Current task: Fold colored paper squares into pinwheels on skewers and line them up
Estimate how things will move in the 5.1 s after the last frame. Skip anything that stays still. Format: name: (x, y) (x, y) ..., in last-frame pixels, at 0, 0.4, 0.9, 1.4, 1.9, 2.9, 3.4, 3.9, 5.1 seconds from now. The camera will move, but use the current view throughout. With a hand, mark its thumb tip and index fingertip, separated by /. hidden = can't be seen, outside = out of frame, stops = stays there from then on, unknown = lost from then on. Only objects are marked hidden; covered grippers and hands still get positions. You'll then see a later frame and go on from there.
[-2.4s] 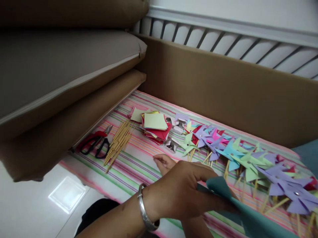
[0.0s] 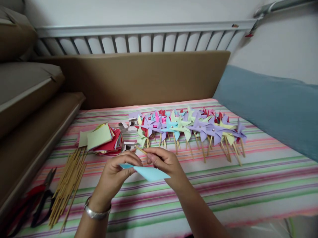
light blue paper pinwheel: (146, 172) (141, 169) (139, 167) (138, 166) (137, 166) (137, 167) (134, 167) (127, 166) (154, 130)
wooden skewer: (143, 151) (141, 156) (141, 155) (143, 158) (140, 158) (139, 159) (135, 159) (129, 158) (160, 150)
left hand: (139, 168)/(140, 169) (134, 164)/(136, 163) (131, 163)/(132, 160) (129, 162)/(130, 160) (128, 162)/(130, 160) (127, 162)/(127, 161) (125, 161)/(123, 161) (124, 161)/(122, 161) (118, 147)/(114, 140)
right hand: (148, 154)/(142, 150) (142, 157)/(139, 156) (142, 156)/(139, 158) (142, 157)/(136, 158) (141, 158)/(136, 159) (140, 160)/(135, 159) (140, 160)/(133, 160) (140, 163)/(132, 158) (160, 151)/(161, 155)

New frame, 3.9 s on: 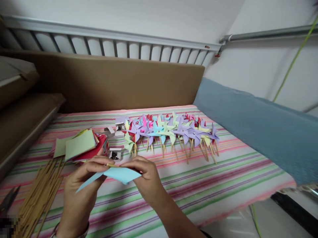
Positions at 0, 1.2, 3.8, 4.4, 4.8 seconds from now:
light blue paper pinwheel: (113, 175) (141, 134) stops
wooden skewer: (115, 166) (146, 154) stops
left hand: (109, 170)/(107, 170) (103, 155)/(99, 147) outside outside outside
right hand: (126, 170)/(118, 166) (147, 156)/(148, 160) unknown

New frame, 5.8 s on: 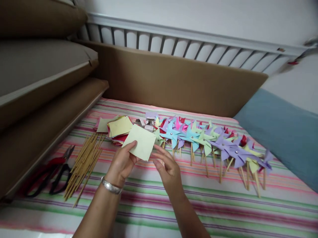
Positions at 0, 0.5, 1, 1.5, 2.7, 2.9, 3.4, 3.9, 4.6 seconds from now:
pale green pinwheel paper: (140, 142) (151, 144) (150, 144) (151, 146) (145, 143) (143, 144) (146, 146) (149, 148) (155, 152)
left hand: (138, 142)/(140, 138) (148, 144)/(150, 141) (146, 144)/(148, 141) (154, 149)/(151, 141) (146, 144)/(142, 136) (146, 144)/(142, 137) (148, 147)/(146, 141) (150, 150)/(148, 145) (157, 155)/(156, 149)
right hand: (154, 160)/(150, 155) (158, 157)/(155, 157) (153, 161)/(153, 160) (154, 161)/(154, 163) (154, 162)/(154, 164) (162, 159)/(157, 157) (154, 163)/(146, 161) (152, 162)/(149, 162) (156, 157)/(156, 159)

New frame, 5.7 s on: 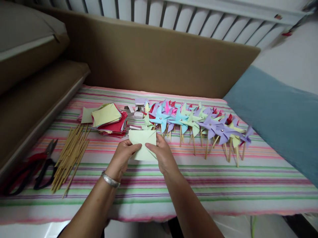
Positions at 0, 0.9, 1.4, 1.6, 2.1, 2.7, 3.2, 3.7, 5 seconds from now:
pale green pinwheel paper: (143, 143) (135, 139) (140, 143) (141, 143) (147, 155) (154, 147) (148, 143) (131, 138) (140, 146)
left hand: (143, 144)/(143, 141) (137, 142)/(137, 140) (143, 145)/(143, 145) (144, 146)/(144, 145) (144, 158)/(147, 159) (146, 145)/(145, 136) (150, 143)/(149, 141) (131, 136)/(130, 135) (145, 146)/(140, 150)
right hand: (147, 142)/(150, 132) (142, 148)/(140, 149) (145, 145)/(144, 148) (145, 146)/(144, 148) (149, 152)/(148, 136) (154, 146)/(155, 132) (150, 141)/(153, 131) (147, 148)/(140, 140) (145, 147)/(146, 148)

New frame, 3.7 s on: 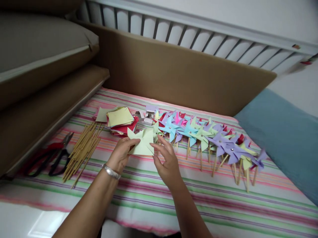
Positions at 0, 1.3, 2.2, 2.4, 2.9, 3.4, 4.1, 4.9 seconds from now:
pale green pinwheel paper: (142, 141) (150, 151) (156, 163) (157, 164) (161, 154) (159, 149) (142, 141) (148, 145)
left hand: (143, 140)/(141, 139) (155, 151)/(150, 155) (158, 164)/(157, 164) (158, 166)/(158, 165) (159, 152)/(154, 140) (161, 150)/(160, 148) (144, 141)/(142, 138) (151, 146)/(149, 142)
right hand: (157, 154)/(151, 144) (154, 153)/(155, 154) (160, 161)/(156, 148) (160, 164)/(154, 151) (164, 153)/(166, 138) (162, 148)/(169, 136) (154, 155)/(148, 150) (155, 153)/(153, 154)

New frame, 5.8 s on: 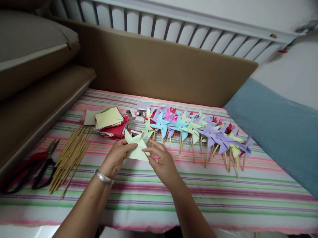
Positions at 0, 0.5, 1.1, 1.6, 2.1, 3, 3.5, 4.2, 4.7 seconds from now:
pale green pinwheel paper: (138, 145) (144, 148) (143, 150) (143, 149) (140, 150) (87, 127) (101, 127) (89, 131) (92, 135)
left hand: (139, 144)/(139, 141) (146, 149)/(146, 145) (148, 151)/(148, 148) (145, 149)/(146, 146) (143, 152)/(144, 147) (85, 127)/(90, 119) (101, 129)/(100, 127) (90, 134)/(91, 127) (92, 138)/(94, 132)
right hand: (149, 156)/(142, 152) (147, 151)/(146, 152) (150, 151)/(149, 152) (154, 145)/(157, 143) (140, 152)/(148, 137) (128, 137)/(132, 136) (127, 136)/(130, 134) (136, 154)/(132, 156) (136, 165)/(133, 165)

